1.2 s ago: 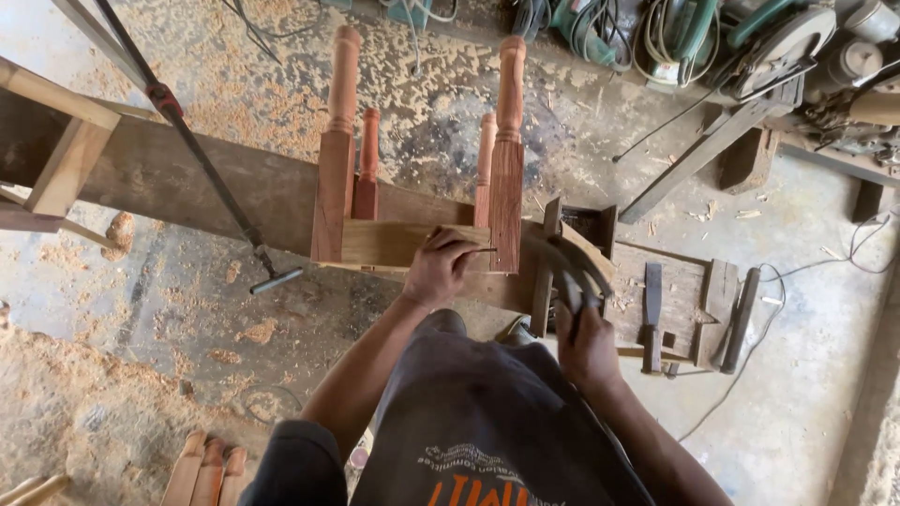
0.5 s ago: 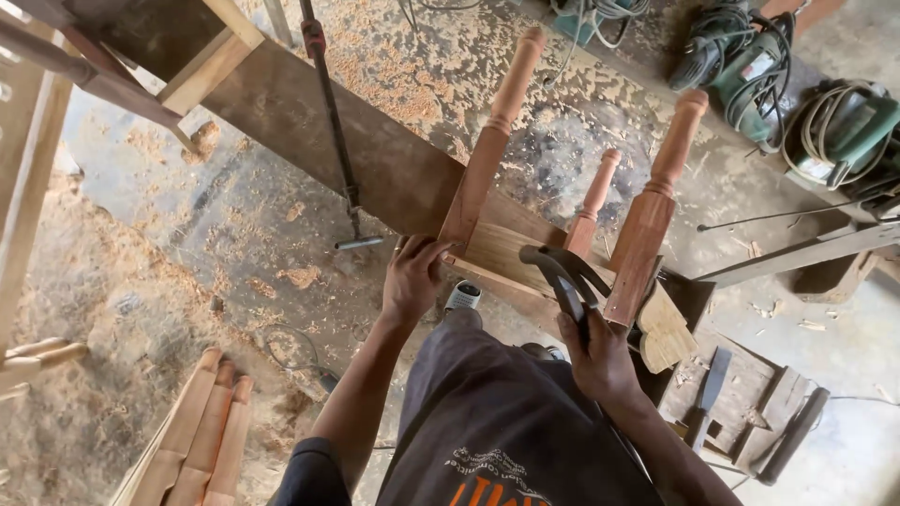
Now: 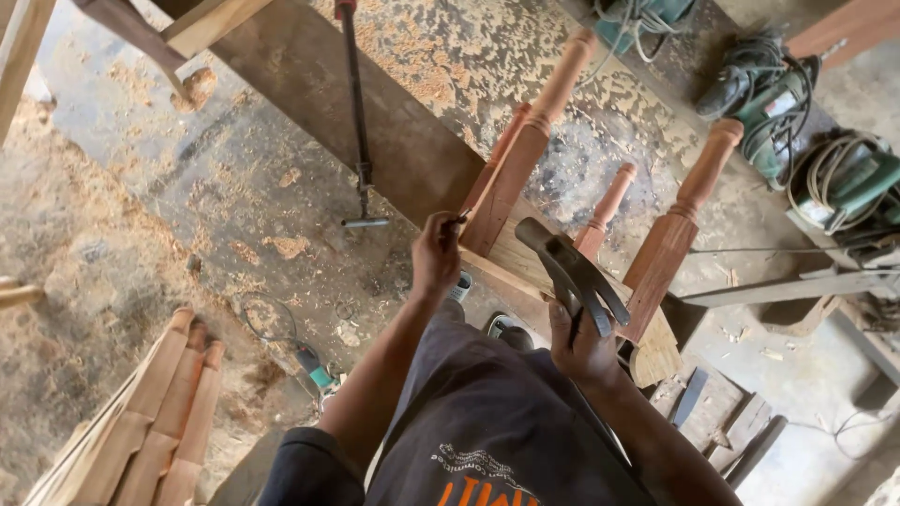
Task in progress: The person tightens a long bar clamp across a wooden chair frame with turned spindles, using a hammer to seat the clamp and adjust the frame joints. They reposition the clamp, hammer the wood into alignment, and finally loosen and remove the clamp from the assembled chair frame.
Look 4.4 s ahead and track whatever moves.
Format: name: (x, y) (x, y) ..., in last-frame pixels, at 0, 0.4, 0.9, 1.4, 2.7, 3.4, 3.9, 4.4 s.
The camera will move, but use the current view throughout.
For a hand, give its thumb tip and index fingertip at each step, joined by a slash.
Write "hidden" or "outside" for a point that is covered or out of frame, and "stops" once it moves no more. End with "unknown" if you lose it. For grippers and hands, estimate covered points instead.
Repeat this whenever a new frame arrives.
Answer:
claw hammer: (575, 288) (561, 278) (556, 260) (548, 266) (562, 263) (584, 303) (578, 257) (568, 248)
metal nail: (460, 218) (460, 219) (476, 245) (478, 251) (473, 252) (476, 251) (482, 238) (491, 229)
left hand: (454, 224)/(453, 217) (453, 230)/(455, 222) (464, 252)/(466, 243) (464, 262)/(472, 251) (462, 263)/(472, 254) (457, 270)/(472, 254) (468, 246)/(475, 239) (477, 237)/(487, 227)
right hand: (552, 301)/(560, 287) (536, 291)/(545, 280) (546, 286)/(552, 286) (541, 289)/(548, 287) (553, 291)/(558, 282) (536, 303)/(547, 296) (572, 284)/(579, 291) (559, 274)/(562, 262)

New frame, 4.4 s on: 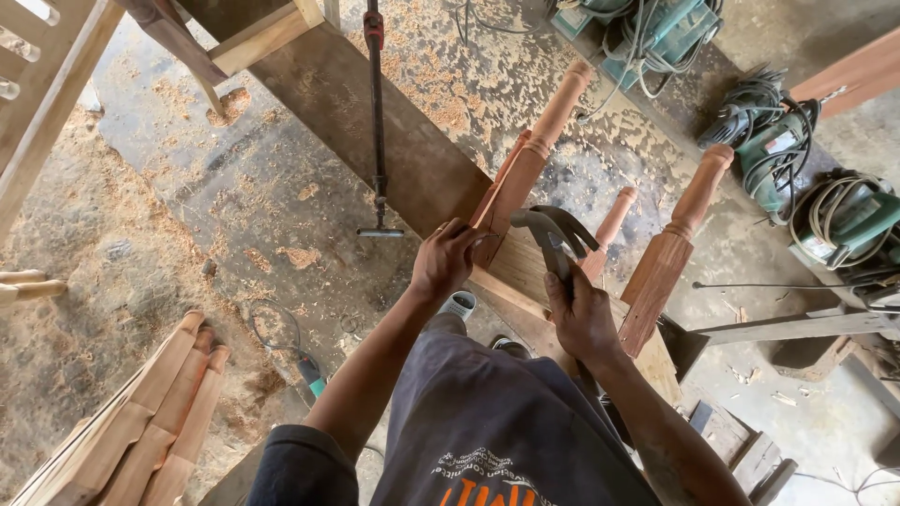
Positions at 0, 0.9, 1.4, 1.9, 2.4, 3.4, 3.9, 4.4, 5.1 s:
wooden chair frame with turned legs: (574, 247) (574, 247) (574, 247) (574, 247) (574, 247) (574, 247) (598, 258) (679, 288) (641, 319)
claw hammer: (558, 253) (555, 249) (592, 264) (569, 234) (586, 248) (688, 433) (680, 488) (651, 428) (769, 435)
metal nail: (488, 235) (487, 234) (482, 235) (492, 238) (489, 237) (613, 449) (633, 483) hidden hidden
left hand: (474, 241)/(485, 232) (471, 244)/(483, 234) (472, 244)/(481, 235) (473, 247)/(484, 237) (470, 248)/(484, 237) (601, 399)/(614, 363) (567, 300)/(617, 272) (649, 291)/(692, 226) (581, 308)/(579, 271)
right hand: (549, 276)/(553, 267) (544, 272)/(553, 261) (563, 282)/(568, 268) (561, 263)/(568, 265) (565, 272)/(570, 256) (650, 441)/(642, 447) (649, 475)/(650, 487) (633, 431)/(640, 441) (775, 421)/(742, 391)

